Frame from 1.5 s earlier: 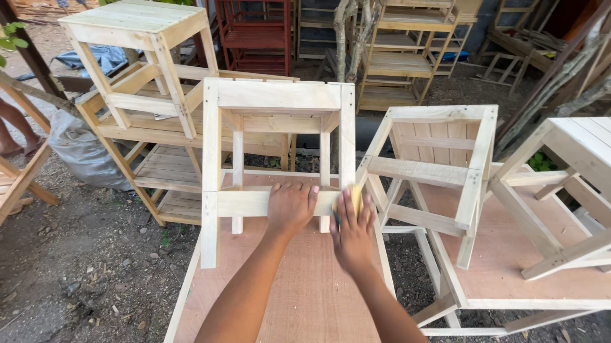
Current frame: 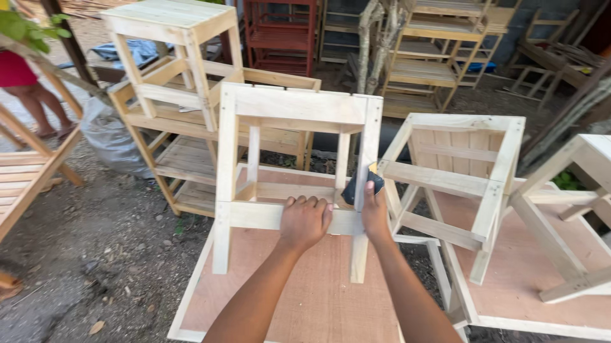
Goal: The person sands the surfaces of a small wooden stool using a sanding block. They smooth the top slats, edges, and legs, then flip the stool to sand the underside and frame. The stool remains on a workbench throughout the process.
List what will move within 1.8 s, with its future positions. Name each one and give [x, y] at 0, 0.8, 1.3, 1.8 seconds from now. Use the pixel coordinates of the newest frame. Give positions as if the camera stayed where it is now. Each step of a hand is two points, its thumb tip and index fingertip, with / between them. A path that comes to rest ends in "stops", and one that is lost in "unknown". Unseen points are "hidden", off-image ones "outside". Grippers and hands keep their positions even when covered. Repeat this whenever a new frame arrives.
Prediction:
yellow and black sanding block: [362, 185] [331, 219] [317, 189] [323, 208]
left hand: [327, 206]/[319, 211] [331, 228]/[330, 200] [299, 209]/[299, 212] [348, 228]/[342, 204]
right hand: [371, 175]/[366, 167] [339, 218]/[338, 223] [365, 166]/[357, 171] [369, 168]/[356, 179]

